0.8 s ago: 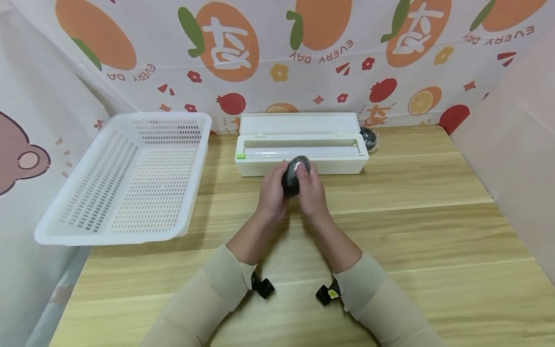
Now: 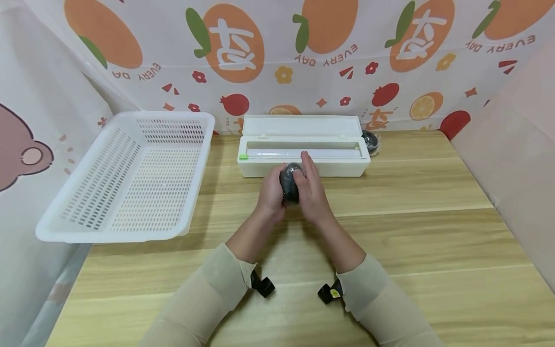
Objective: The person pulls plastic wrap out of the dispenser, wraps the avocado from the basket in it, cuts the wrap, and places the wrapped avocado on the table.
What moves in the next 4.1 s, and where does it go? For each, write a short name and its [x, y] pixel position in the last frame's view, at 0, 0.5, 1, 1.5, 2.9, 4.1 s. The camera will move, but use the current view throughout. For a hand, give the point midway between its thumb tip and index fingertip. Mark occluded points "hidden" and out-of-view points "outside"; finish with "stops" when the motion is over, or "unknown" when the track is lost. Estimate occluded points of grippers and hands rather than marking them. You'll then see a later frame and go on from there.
dark avocado in plastic wrap: [290, 182] [297, 190] [302, 195] [308, 191] [295, 181] [297, 188]
left hand: [277, 166] [284, 175] [288, 178] [294, 175] [275, 166] [278, 177]
right hand: [285, 159] [282, 168] [282, 175] [291, 165] [288, 173] [290, 178]

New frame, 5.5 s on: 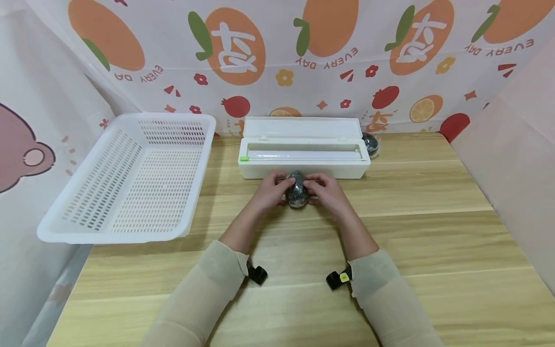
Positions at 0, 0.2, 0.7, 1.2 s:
left hand: [276, 177] [274, 176] [263, 153] unknown
right hand: [290, 180] [292, 178] [303, 167] unknown

